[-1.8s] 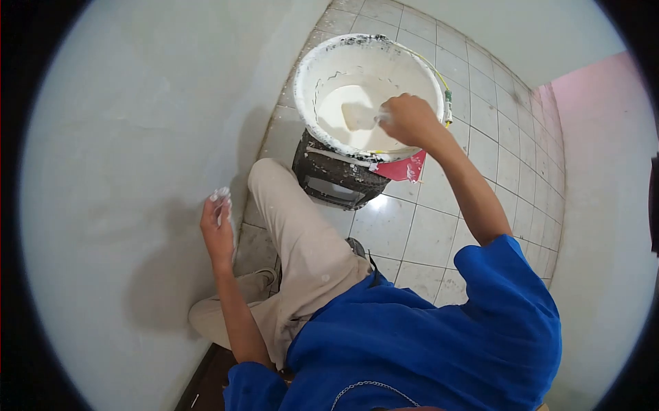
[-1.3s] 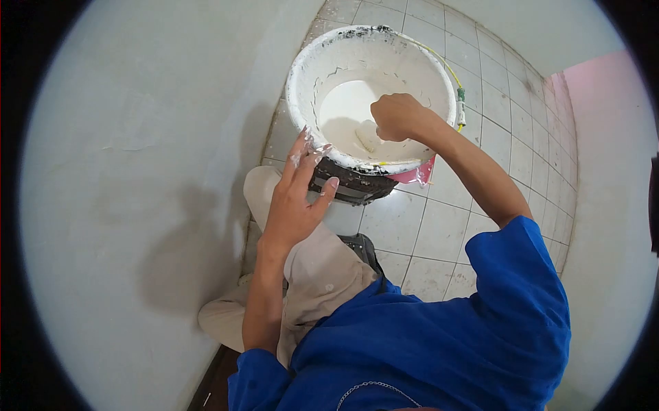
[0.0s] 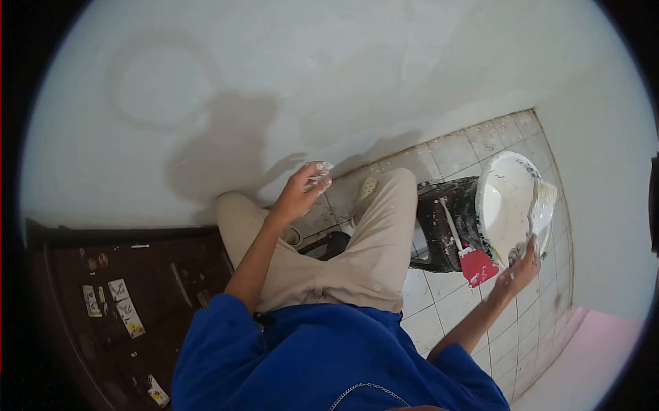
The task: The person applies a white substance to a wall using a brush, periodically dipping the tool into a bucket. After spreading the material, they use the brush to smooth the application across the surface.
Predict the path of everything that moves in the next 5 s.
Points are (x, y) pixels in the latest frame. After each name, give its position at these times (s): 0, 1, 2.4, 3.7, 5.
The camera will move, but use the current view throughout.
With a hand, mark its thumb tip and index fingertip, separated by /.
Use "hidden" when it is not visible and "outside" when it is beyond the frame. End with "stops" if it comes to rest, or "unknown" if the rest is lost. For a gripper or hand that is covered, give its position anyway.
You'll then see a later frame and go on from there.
white paint-covered brush: (540, 216) (322, 171) (323, 166) (316, 154) (312, 149)
left hand: (329, 180)/(330, 169) (302, 199)/(297, 196) (301, 201)/(300, 197) (304, 201)/(303, 195) (291, 188)/(289, 187)
right hand: (533, 239)/(525, 234) (326, 182)/(326, 194) (328, 177)/(329, 186) (324, 170)/(322, 182) (318, 171)/(318, 181)

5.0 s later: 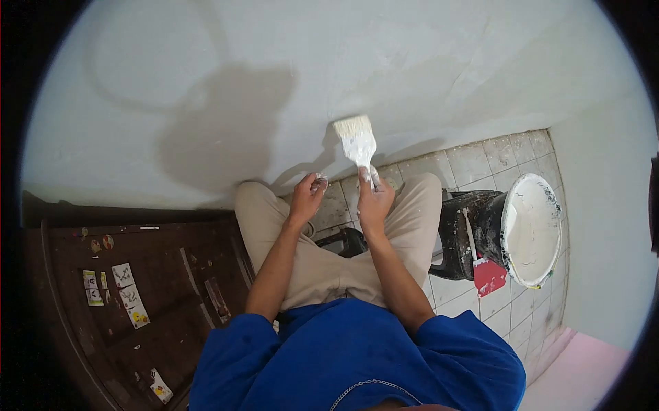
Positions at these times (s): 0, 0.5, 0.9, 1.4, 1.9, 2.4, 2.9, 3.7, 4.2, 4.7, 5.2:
white paint-covered brush: (359, 147) (350, 142) (352, 144) (347, 173) (346, 166) (354, 175) (347, 169) (352, 161) (352, 154) stops
right hand: (364, 170)/(361, 180) (356, 166)/(353, 173) (357, 164)/(355, 168) (351, 182)/(351, 193) (350, 177)/(349, 190) (358, 185)/(358, 197) (351, 178)/(352, 188) (357, 173)/(355, 185) (359, 172)/(355, 184) (356, 171)/(352, 182) (361, 170)/(358, 179)

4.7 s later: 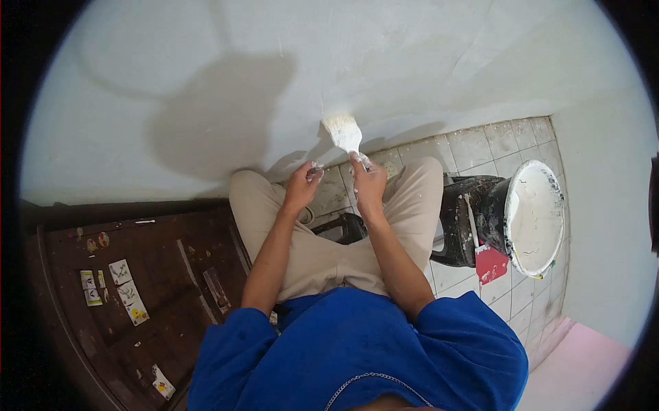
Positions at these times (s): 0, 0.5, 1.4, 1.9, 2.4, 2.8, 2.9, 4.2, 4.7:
white paint-covered brush: (347, 137) (352, 138) (357, 136) (367, 150) (366, 146) (368, 151) (367, 148) (365, 142) (369, 140)
left hand: (322, 172)/(317, 172) (321, 171)/(319, 167) (331, 171)/(328, 170) stops
right hand: (354, 155)/(350, 167) (359, 154)/(356, 164) (362, 148)/(363, 160) (373, 162)/(371, 175) (370, 160)/(370, 174) (374, 162)/(372, 173) (372, 159)/(370, 170) (370, 153)/(367, 164) (375, 155)/(371, 167)

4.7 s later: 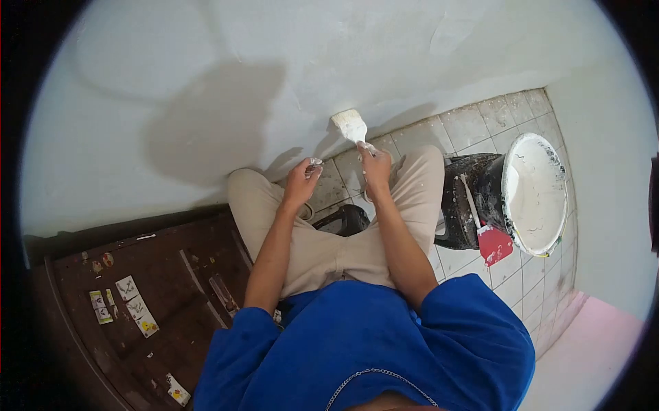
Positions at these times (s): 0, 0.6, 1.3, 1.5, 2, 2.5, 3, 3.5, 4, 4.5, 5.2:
white paint-covered brush: (353, 129) (354, 140) (360, 132) (358, 130) (363, 125) (367, 121) (363, 132) (353, 119) (336, 127) (348, 164) (357, 159)
left hand: (320, 168)/(317, 167) (322, 168)/(319, 166) (321, 168)/(317, 167) (321, 167)/(317, 165) (321, 169)/(318, 166) (322, 169)/(317, 168) (324, 170)/(320, 168) (320, 169)/(316, 167) (318, 167)/(316, 162) (325, 170)/(325, 167) (350, 160)/(346, 159)
right hand: (361, 145)/(359, 156) (358, 149)/(357, 159) (365, 146)/(363, 159) (362, 141)/(359, 153) (369, 141)/(368, 153) (373, 138)/(368, 144) (368, 145)/(365, 156) (359, 141)/(356, 149) (343, 149)/(342, 154) (351, 170)/(357, 175) (358, 166)/(361, 169)

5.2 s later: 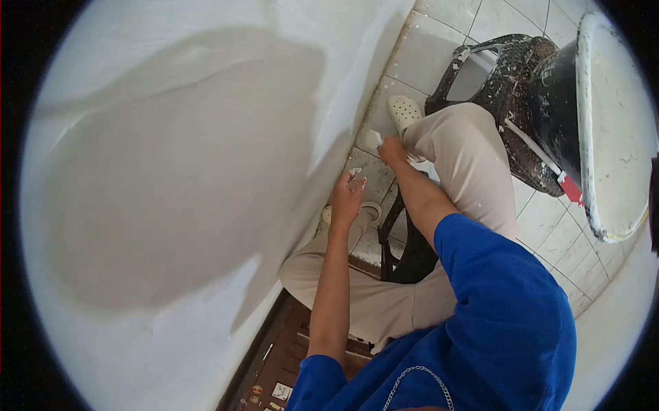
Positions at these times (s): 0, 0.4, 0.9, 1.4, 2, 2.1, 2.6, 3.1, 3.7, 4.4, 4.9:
white paint-covered brush: (374, 140) (360, 146) (380, 109) (386, 88) (371, 133) (373, 141) (397, 156) (648, 184) (598, 140) (647, 222) (638, 232)
left hand: (361, 179)/(357, 174) (362, 175)/(358, 172) (362, 185)/(362, 183) (368, 174)/(368, 171) (368, 179)/(367, 177) (369, 183)/(366, 180) (352, 221)/(352, 212) (441, 210)/(435, 180) (588, 236)/(596, 205) (590, 272)/(605, 251) (324, 273)/(316, 263)
right hand: (380, 147)/(386, 145) (367, 157)/(375, 153) (383, 115)/(385, 118) (389, 93)/(395, 93) (374, 143)/(381, 150) (376, 149)/(382, 157) (411, 197)/(406, 199) unknown

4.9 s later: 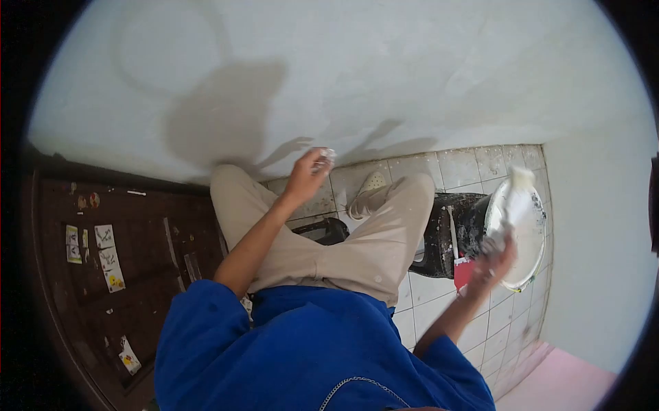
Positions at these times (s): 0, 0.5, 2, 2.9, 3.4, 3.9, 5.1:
white paint-covered brush: (516, 203) (322, 159) (334, 137) (323, 160) (321, 157) (324, 145) (320, 157)
left hand: (330, 164)/(331, 156) (300, 169)/(297, 166) (305, 176)/(300, 173) stops
right hand: (507, 231)/(502, 222) (327, 175)/(325, 182) (337, 157)/(333, 168) (325, 169)/(324, 181) (323, 168)/(322, 180) (327, 157)/(323, 170) (321, 166)/(321, 178)

